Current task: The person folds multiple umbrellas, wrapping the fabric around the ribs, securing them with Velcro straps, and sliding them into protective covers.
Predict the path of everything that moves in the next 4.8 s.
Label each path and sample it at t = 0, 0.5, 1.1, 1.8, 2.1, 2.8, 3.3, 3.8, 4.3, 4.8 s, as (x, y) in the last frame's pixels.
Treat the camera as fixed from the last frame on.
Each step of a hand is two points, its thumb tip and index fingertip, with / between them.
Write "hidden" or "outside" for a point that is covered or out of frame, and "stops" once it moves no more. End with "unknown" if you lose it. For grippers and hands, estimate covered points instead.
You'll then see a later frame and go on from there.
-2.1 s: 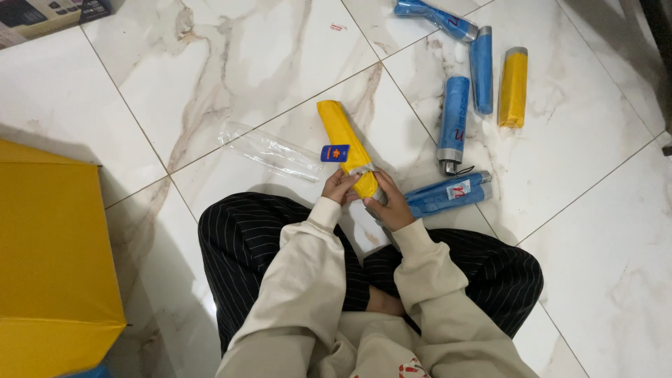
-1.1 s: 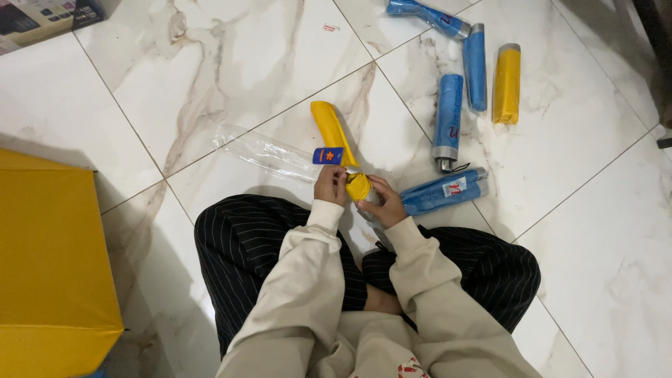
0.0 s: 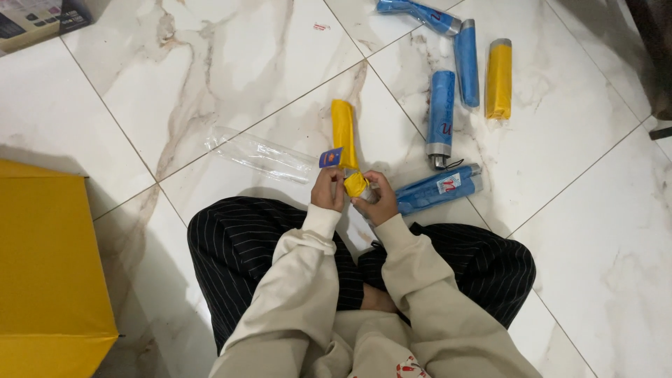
folded yellow and silver umbrella: (362, 194) (365, 191) (364, 206) (363, 218) (347, 203) (342, 183) (349, 175) (346, 170) (350, 158) (348, 155)
yellow umbrella cover with tag: (343, 134) (334, 125) (328, 125) (340, 134) (307, 128) (323, 134) (339, 156) (340, 154) (347, 151) (346, 150)
left hand: (339, 178)/(342, 175) (344, 182)/(348, 180) (350, 163)/(349, 164) (364, 178)/(363, 175) (339, 166)/(341, 162) (350, 176)/(353, 175) (364, 178)/(362, 182) (358, 171)/(358, 185) (358, 189)/(348, 176) (348, 197)/(348, 190)
right hand: (352, 197)/(365, 172) (354, 193)/(369, 174) (351, 191)/(369, 175) (365, 207)/(359, 228) (346, 227)/(351, 219) (357, 196)/(341, 216) (384, 187)/(353, 213) (364, 207)/(373, 193) (367, 197)/(377, 184) (364, 197)/(373, 187)

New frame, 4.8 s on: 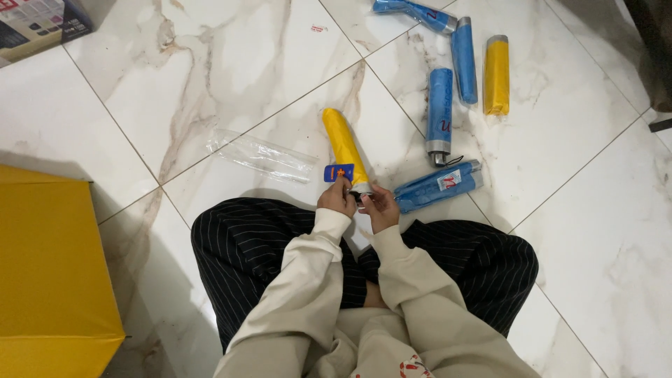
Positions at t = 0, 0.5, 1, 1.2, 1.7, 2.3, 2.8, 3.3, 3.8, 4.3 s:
folded yellow and silver umbrella: (348, 155) (351, 153) (362, 163) (360, 163) (352, 153) (384, 185) (394, 208) (378, 200) (379, 195) (375, 194)
yellow umbrella cover with tag: (345, 150) (349, 148) (361, 159) (359, 159) (351, 149) (382, 182) (390, 206) (376, 200) (375, 194) (371, 193)
clear plastic sleeve: (261, 156) (261, 156) (261, 156) (261, 156) (269, 156) (287, 151) (303, 165) (308, 179) stops
left hand: (348, 197)/(348, 190) (354, 201)/(353, 194) (364, 203)/(362, 199) (335, 193)/(340, 168) (297, 166)/(305, 154) (320, 165)/(318, 141) (336, 188)/(342, 164) (347, 199)/(348, 179) (351, 192)/(352, 174) (350, 194)/(352, 175)
right hand: (365, 197)/(373, 187) (375, 193)/(380, 188) (386, 212)/(397, 206) (385, 191)/(404, 178) (350, 176)/(370, 161) (380, 196)/(384, 170) (389, 219)/(383, 190) (360, 211)/(357, 188) (395, 203)/(381, 197) (378, 205)/(381, 189)

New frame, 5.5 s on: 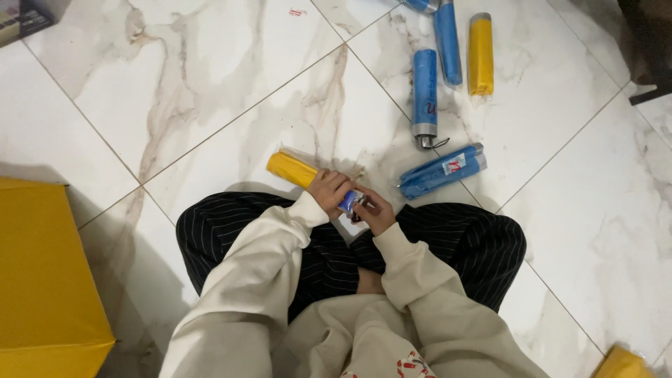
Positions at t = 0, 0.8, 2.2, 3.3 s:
folded yellow and silver umbrella: (317, 183) (556, 229) hidden hidden
yellow umbrella cover with tag: (313, 181) (556, 226) hidden hidden
clear plastic sleeve: (311, 180) (556, 226) hidden hidden
left hand: (345, 206)/(352, 187) (541, 291)/(566, 263) (295, 232)/(285, 219) (128, 357)/(118, 336)
right hand: (349, 207)/(356, 187) (535, 286)/(551, 287) (297, 234)/(298, 218) (44, 269)/(66, 281)

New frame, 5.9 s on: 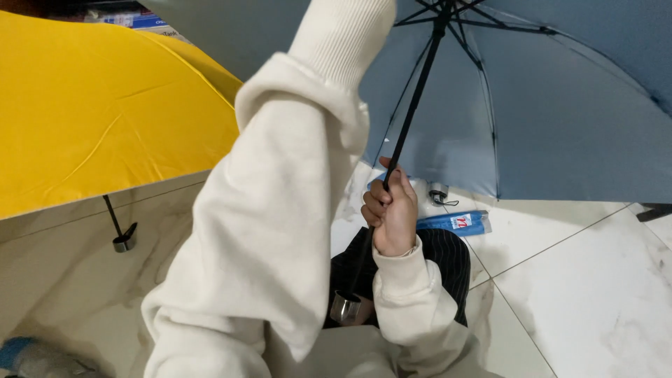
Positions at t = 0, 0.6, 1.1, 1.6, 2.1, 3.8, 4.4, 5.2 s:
blue umbrella with silver lining: (452, 68) outside (456, 7) (410, 66) (343, 174) (341, 205) (326, 202) (321, 204)
left hand: outside outside (432, 11)/(457, 24) (400, 114)/(411, 124) (366, 177)/(374, 193) (371, 219)/(363, 231) (370, 216)/(360, 229) (365, 218)/(358, 230)
right hand: (395, 172)/(381, 163) (391, 207)/(371, 202) (423, 211)/(403, 204) (405, 174)/(399, 188) (381, 193)/(389, 179) (476, 86)/(465, 69) (360, 214)/(358, 200) (359, 177)/(364, 204)

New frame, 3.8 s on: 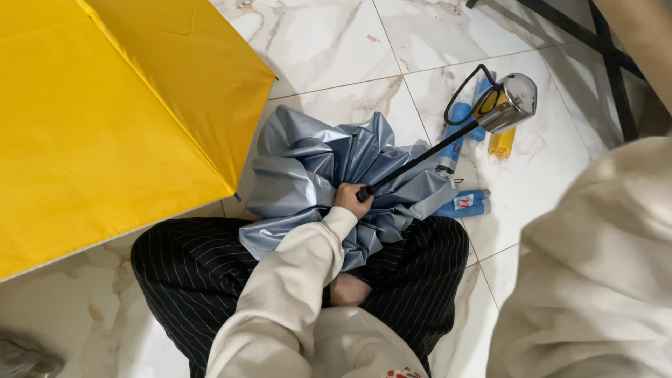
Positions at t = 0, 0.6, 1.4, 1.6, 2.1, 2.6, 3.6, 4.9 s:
blue umbrella with silver lining: (346, 184) (335, 184) (335, 184) (336, 187) (335, 181) (340, 165) (347, 169) (351, 167)
left hand: (370, 190)/(359, 203) (368, 186)/(354, 199) (362, 188)/(353, 201) (359, 185)/(351, 200) (365, 196)/(350, 173) (363, 183)/(351, 177) (315, 196)/(294, 178) (304, 201)/(309, 195)
right hand: (609, 75)/(586, 38) (365, 193)/(363, 174) (372, 150)/(373, 183) (366, 145)/(366, 180) (384, 132)/(378, 166) (350, 145)/(359, 157) (358, 151)/(366, 152) (358, 145)/(366, 156)

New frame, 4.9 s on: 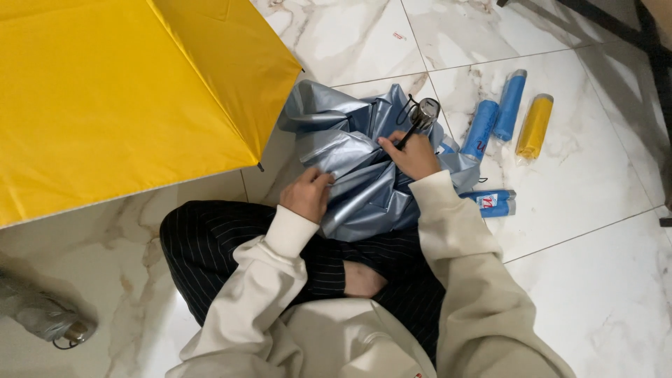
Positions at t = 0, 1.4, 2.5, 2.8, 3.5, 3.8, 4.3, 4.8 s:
left hand: (326, 189)/(330, 183) (366, 213)/(365, 201) (336, 185)/(326, 191) (350, 194)/(339, 160) (364, 198)/(354, 186) (384, 214)/(377, 211) (362, 192)/(359, 161) (337, 182)/(324, 186)
right hand: (381, 136)/(388, 148) (379, 127)/(383, 139) (398, 146)/(403, 147) (385, 153)/(393, 154) (395, 141)/(396, 144) (396, 144)/(397, 145) (377, 164)/(374, 166) (388, 157)/(388, 156)

